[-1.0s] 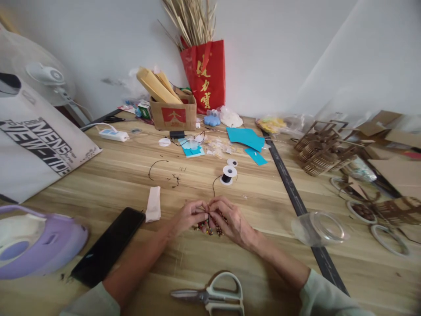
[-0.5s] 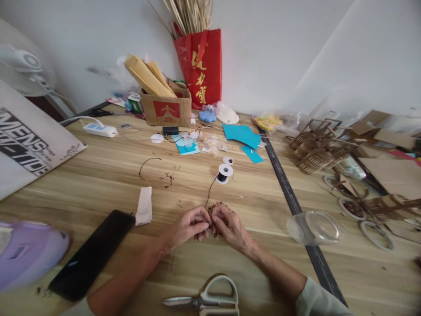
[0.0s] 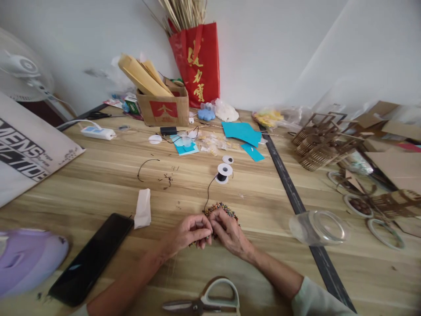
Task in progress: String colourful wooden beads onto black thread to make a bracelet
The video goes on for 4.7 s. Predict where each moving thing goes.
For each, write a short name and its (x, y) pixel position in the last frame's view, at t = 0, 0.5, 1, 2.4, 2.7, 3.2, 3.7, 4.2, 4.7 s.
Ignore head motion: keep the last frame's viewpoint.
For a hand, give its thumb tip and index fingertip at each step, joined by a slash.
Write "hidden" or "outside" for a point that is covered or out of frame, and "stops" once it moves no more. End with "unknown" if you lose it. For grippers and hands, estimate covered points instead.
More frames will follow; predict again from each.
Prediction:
colourful bead strand on black thread: (199, 243) (201, 232) (198, 239) (196, 240) (196, 243) (194, 242) (194, 242) (193, 243) (202, 242)
left hand: (213, 231)/(208, 233) (214, 229)/(208, 228) (213, 227)/(204, 232) (192, 243)/(196, 244) (192, 239)/(196, 241) (190, 232)/(199, 231) (188, 230)/(194, 229) (190, 228)/(192, 230) (209, 247)/(207, 246)
right hand: (211, 222)/(212, 227) (220, 223)/(217, 227) (221, 213)/(217, 215) (217, 248)/(215, 255) (218, 254)/(209, 252) (217, 243)/(209, 242) (216, 246)/(209, 243) (217, 246)/(208, 243) (218, 246)/(211, 246)

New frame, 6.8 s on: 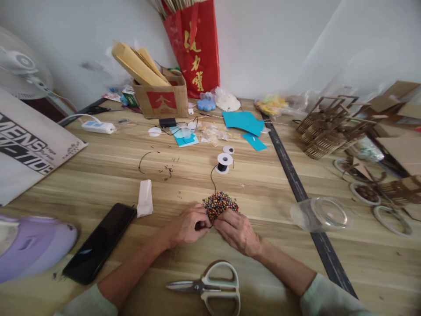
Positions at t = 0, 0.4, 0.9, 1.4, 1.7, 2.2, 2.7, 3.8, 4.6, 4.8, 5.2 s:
colourful bead strand on black thread: (200, 226) (199, 226) (199, 227) (202, 228) (203, 228) (203, 231) (203, 233) (201, 231) (198, 234) stops
left hand: (207, 227)/(206, 233) (205, 228)/(206, 232) (202, 227)/(204, 232) (206, 229)/(205, 234) (206, 230)/(205, 233) (208, 234)/(204, 233) (207, 235)/(205, 233) (205, 236)/(203, 235) (199, 232)/(196, 232) (197, 228)/(193, 230) (198, 227)/(197, 229)
right hand: (218, 226)/(213, 227) (220, 226)/(214, 227) (220, 226)/(214, 227) (216, 232)/(209, 231) (217, 233)/(209, 232) (213, 236)/(208, 235) (212, 238)/(208, 233) (215, 233)/(211, 237) stops

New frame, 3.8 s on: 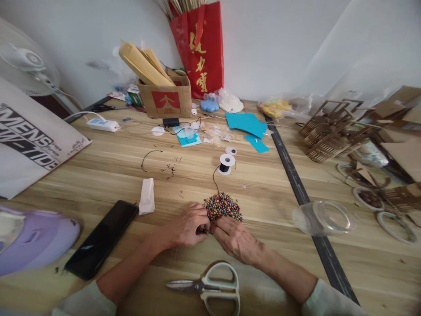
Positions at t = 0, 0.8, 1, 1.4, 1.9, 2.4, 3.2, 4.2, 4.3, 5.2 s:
left hand: (206, 236)/(204, 235) (200, 232)/(197, 232) (198, 228)/(194, 230) (199, 226)/(198, 229) (208, 232)/(206, 236) (205, 234)/(205, 235) (209, 233)/(207, 236) (205, 236)/(205, 237) stops

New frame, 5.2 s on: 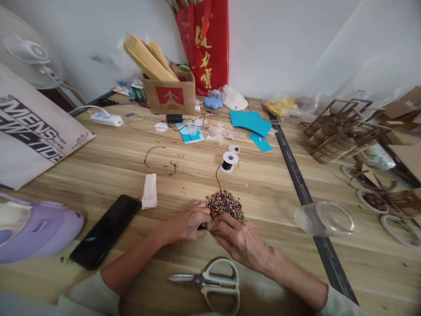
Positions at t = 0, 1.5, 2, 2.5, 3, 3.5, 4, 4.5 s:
colourful bead strand on black thread: (203, 227) (199, 233) (197, 234) (202, 232) (197, 234) (196, 234) (198, 235) (199, 236)
left hand: (209, 232)/(205, 233) (206, 231)/(202, 231) (202, 231)/(195, 230) (209, 233)/(203, 233) (201, 229)/(196, 231) (200, 222)/(200, 225) (209, 231)/(205, 232) (212, 229)/(211, 232)
right hand: (217, 234)/(211, 233) (215, 233)/(213, 236) (216, 233)/(214, 238) (216, 232)/(213, 236) (216, 232)/(214, 237) (215, 231)/(214, 235) (218, 228)/(216, 233) (222, 229)/(220, 233)

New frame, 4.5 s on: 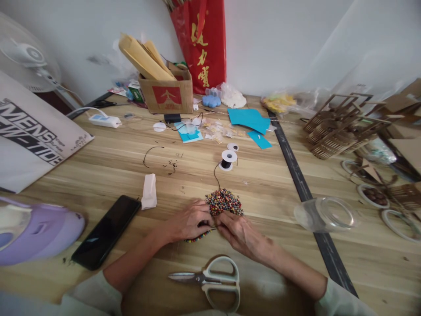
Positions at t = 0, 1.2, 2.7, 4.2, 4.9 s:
left hand: (212, 228)/(211, 231) (208, 223)/(205, 227) (211, 232)/(211, 236) (199, 219)/(200, 224) (200, 219)/(203, 224)

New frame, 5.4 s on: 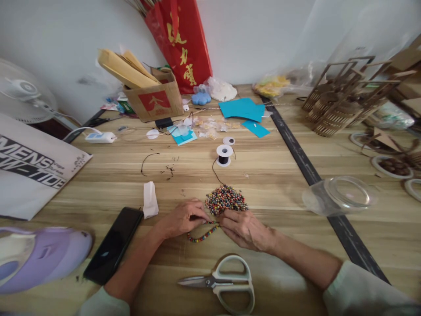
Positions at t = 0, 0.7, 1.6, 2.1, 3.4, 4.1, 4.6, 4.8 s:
left hand: (207, 221)/(211, 224) (205, 222)/(206, 226) (199, 222)/(200, 226) (196, 224)/(196, 225) (194, 223)/(193, 227) (193, 223)/(193, 228) (190, 225)/(190, 228) (190, 225)/(189, 227)
right hand: (223, 227)/(225, 232) (224, 228)/(224, 232) (223, 228)/(223, 233) (223, 229)/(221, 232) (222, 229)/(217, 229) stops

